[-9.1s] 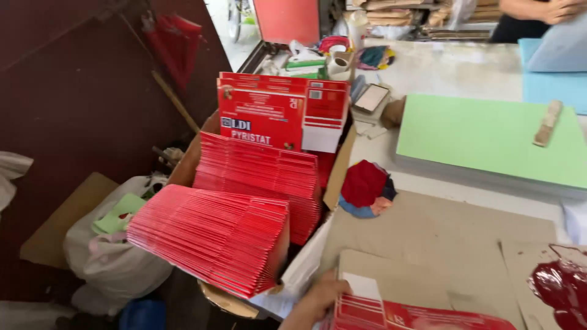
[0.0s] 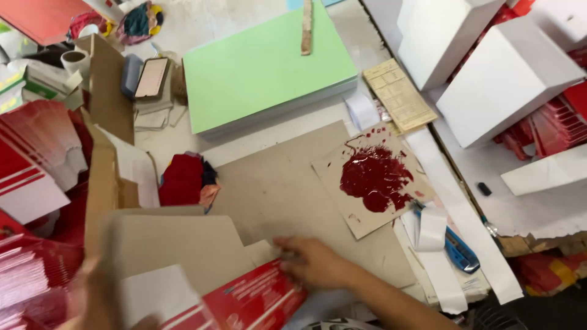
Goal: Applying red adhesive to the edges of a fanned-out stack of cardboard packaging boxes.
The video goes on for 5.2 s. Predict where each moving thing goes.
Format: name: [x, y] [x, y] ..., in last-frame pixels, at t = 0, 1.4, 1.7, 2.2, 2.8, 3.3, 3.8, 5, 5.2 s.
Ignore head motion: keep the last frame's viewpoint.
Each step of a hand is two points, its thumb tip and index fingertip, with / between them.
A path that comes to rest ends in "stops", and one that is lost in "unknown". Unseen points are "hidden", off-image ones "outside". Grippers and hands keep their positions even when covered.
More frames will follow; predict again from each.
stack of flat red cartons: [202, 280] [221, 261] [225, 260] [217, 261] [224, 274] [198, 275] [184, 311] [202, 276] [211, 290]
yellow printed cards: [399, 95] [432, 32] [403, 89] [391, 90] [398, 69] [155, 118] [100, 172] stops
left hand: [115, 323]/[86, 286] [144, 259]/[136, 245] [120, 278]/[104, 257] [180, 294]/[134, 246] [183, 299]/[132, 242] [173, 300]/[124, 237] [164, 293]/[118, 235] [185, 161]/[228, 148] [149, 161]/[211, 136]
right hand: [284, 265]/[274, 241] [444, 55]/[439, 63] [411, 107]/[431, 106] [398, 117]/[427, 98] [428, 92]/[435, 85] [190, 116]/[186, 95] [242, 215]/[234, 188] outside/[247, 276] outside/[279, 259]

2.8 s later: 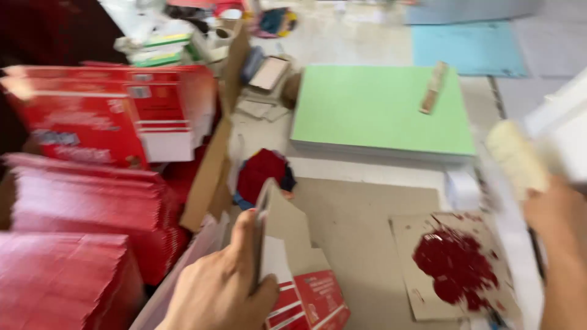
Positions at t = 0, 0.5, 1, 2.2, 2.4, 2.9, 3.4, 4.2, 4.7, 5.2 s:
stack of flat red cartons: [298, 270] [283, 262] [263, 286] [278, 263] [285, 279] [328, 261] [333, 270] [334, 266] [291, 288] [292, 285]
yellow printed cards: [516, 158] [281, 114] [270, 126] stops
left hand: [262, 275]/[237, 208] [258, 272]/[236, 202] [254, 263]/[234, 198] [308, 164]/[334, 165] [290, 154]/[336, 152] [319, 153]/[339, 146] [317, 174]/[326, 154] [317, 167]/[315, 173] [311, 191]/[337, 178] [311, 194]/[337, 187]
right hand: [533, 189]/[543, 185] [297, 121]/[300, 103] [314, 225]/[315, 198] outside/[321, 283] outside/[350, 282] [377, 322]/[381, 282] outside/[416, 307] outside/[398, 319] outside/[348, 300] outside/[345, 304]

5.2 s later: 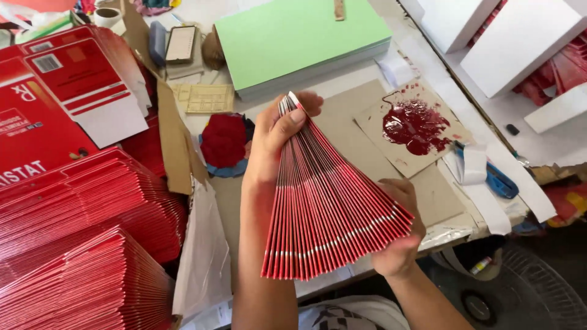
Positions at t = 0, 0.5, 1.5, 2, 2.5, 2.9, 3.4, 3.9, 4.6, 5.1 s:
stack of flat red cartons: [323, 204] [313, 204] [328, 210] [329, 209] [329, 202] [333, 200] [327, 206] [330, 202] [312, 219] [339, 181]
left hand: [299, 112]/[314, 102] [315, 119]/[315, 94] [293, 133]/[290, 120] [292, 131]/[290, 121] [291, 127]/[286, 110] [290, 128]/[286, 112] [291, 125]/[286, 117] [291, 127]/[286, 117] [294, 138]/[297, 112] [304, 139]/[298, 133]
right hand: [409, 244]/[373, 192] [385, 251]/[362, 188] [431, 218]/[400, 177] [416, 233]/[437, 214] [408, 227]/[425, 204] [410, 214]/[425, 195] [411, 222]/[428, 196] [423, 203]/[429, 193] [356, 255]/[349, 200] [453, 175]/[449, 168]

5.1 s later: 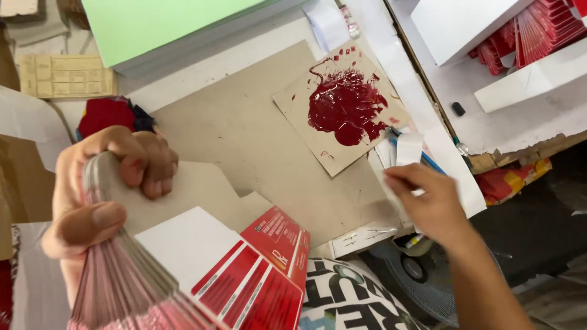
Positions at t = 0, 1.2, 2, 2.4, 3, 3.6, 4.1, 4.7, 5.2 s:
stack of flat red cartons: [197, 261] [193, 255] [190, 241] [193, 247] [182, 247] [186, 250] [177, 242] [188, 236] [190, 233]
thin wooden stick: hidden hidden [386, 184] [406, 172] [458, 118] [514, 123] [485, 151] [478, 155] [485, 164]
blue utility knife: [424, 159] [424, 159] [424, 159] [424, 159] [424, 159] [431, 158] [409, 178] stops
long white paper strip: [431, 119] [431, 119] [431, 119] [431, 119] [424, 107] [439, 113] [431, 126] [418, 134] [407, 126]
curled white paper strip: [408, 151] [408, 151] [408, 151] [408, 151] [419, 145] [424, 153] [388, 170] stops
left hand: [123, 212]/[129, 189] [122, 213]/[126, 189] [111, 207]/[117, 187] [116, 211]/[121, 190] [108, 216]/[112, 196] [102, 192]/[106, 183] [99, 180]/[105, 186] [83, 199]/[98, 184] [86, 227]/[104, 206]
right hand: [389, 184]/[385, 174] [363, 150]/[373, 153] [396, 203]/[402, 200] [409, 189]/[409, 176] [398, 164]/[436, 130] [451, 156]/[487, 132] [433, 188]/[459, 161] [431, 185]/[452, 163] [431, 194]/[461, 174]

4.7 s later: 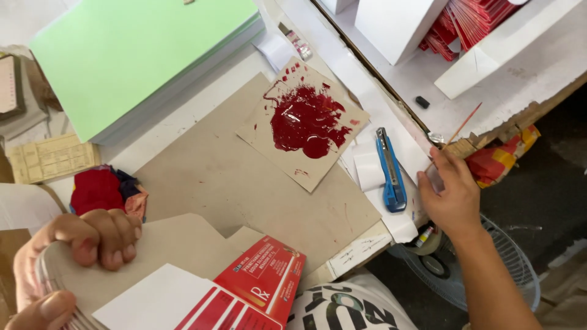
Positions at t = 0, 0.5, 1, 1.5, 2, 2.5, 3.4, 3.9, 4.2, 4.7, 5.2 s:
stack of flat red cartons: [179, 280] [178, 276] [165, 265] [166, 261] [160, 291] [159, 309] [260, 232] [250, 218] [204, 273] [172, 306] [184, 291]
thin wooden stick: [456, 134] [469, 141] [481, 155] [486, 151] [477, 159] [363, 140] hidden hidden [341, 251] [322, 291] [321, 290]
long white paper strip: [394, 126] [385, 120] [399, 138] [406, 141] [381, 129] stops
left hand: [67, 268]/[84, 249] [73, 294]/[92, 269] [47, 240]/[64, 232] [46, 221]/[60, 222] [31, 310]/[67, 254] [80, 288]/[92, 253] [262, 191]/[261, 182] [222, 154]/[221, 144] [121, 176]/[131, 182] [101, 193]/[122, 192] [107, 180]/[123, 190]
right hand: [419, 173]/[433, 147] [424, 182]/[448, 155] [455, 176]/[471, 153] [452, 177]/[470, 156] [474, 172]/[476, 170] [362, 141]/[360, 137] [173, 139]/[170, 141] [202, 177]/[187, 193] [347, 251]/[326, 265] [320, 298]/[298, 312] [313, 305]/[299, 302]

